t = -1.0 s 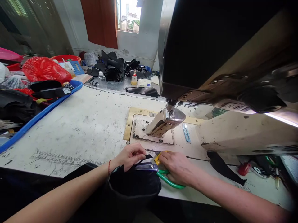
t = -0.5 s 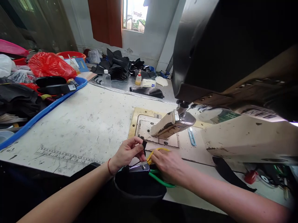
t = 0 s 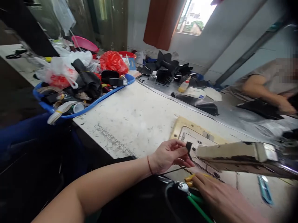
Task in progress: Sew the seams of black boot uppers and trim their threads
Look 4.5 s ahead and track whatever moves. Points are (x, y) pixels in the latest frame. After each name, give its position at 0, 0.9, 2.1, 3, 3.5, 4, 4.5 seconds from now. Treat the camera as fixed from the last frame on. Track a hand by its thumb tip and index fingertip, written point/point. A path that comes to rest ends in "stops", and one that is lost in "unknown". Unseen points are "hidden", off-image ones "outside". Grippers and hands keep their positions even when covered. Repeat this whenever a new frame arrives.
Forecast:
scissors with yellow and green handles: (187, 189) (205, 179) outside outside outside outside outside
black leather boot upper: (158, 198) (154, 194) hidden (171, 164) stops
left hand: (190, 149)/(185, 148) (188, 143)/(182, 141) unknown
right hand: (207, 190)/(194, 189) (174, 204)/(161, 186) outside outside outside outside outside

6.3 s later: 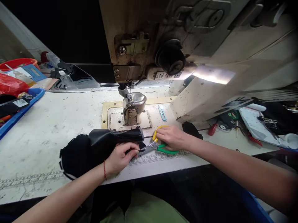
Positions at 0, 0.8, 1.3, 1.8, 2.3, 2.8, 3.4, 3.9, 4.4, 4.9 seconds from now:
scissors with yellow and green handles: (156, 146) (143, 159) (136, 161) (126, 186) (113, 219) (109, 203) (93, 200) (92, 209) (99, 216) (101, 213)
black leather boot upper: (98, 149) (95, 150) (104, 149) (70, 164) (87, 154) (84, 152) (85, 155) (86, 155) (90, 152) (90, 153)
left hand: (137, 149)/(139, 153) (135, 148)/(138, 149) (84, 184)/(79, 174) (98, 178)/(101, 165) (97, 169)/(108, 167) (93, 172)/(103, 168) (91, 182)/(99, 181) (92, 179)/(96, 174) (96, 165)/(103, 159) (96, 167)/(104, 162)
right hand: (159, 141)/(158, 140) (150, 155)/(148, 152) (143, 160)/(149, 158) unknown

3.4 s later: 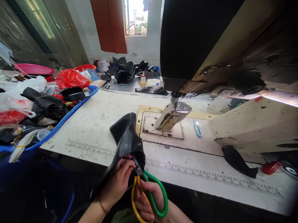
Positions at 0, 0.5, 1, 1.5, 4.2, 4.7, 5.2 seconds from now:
scissors with yellow and green handles: (141, 176) (141, 181) (143, 191) (144, 190) (171, 121) stops
black leather boot upper: (151, 90) (151, 90) (151, 90) (151, 90) (151, 90) (151, 90) (108, 72)
left hand: (129, 165)/(135, 168) (128, 164)/(130, 162) (129, 155)/(134, 152) (130, 156)/(136, 154) (62, 152)/(64, 159) unknown
right hand: (141, 180)/(137, 196) (139, 177)/(138, 202) (145, 187)/(140, 222) (144, 189)/(142, 219) (128, 123)/(131, 121) unknown

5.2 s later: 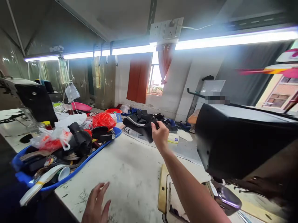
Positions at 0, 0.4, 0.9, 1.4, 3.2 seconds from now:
black leather boot upper: (142, 128) outside outside outside (197, 220)
right hand: (152, 123)/(153, 123) (219, 211)/(191, 220) outside outside outside/(244, 222)

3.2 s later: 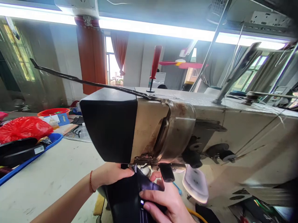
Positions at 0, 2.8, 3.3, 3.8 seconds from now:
black leather boot upper: (133, 198) hidden (151, 197) (143, 197)

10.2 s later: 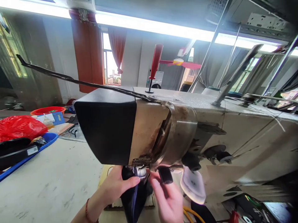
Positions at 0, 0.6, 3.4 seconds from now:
black leather boot upper: (135, 198) (134, 197) (132, 190)
left hand: (140, 179)/(141, 167) (140, 181)/(144, 169) (127, 198)/(120, 180)

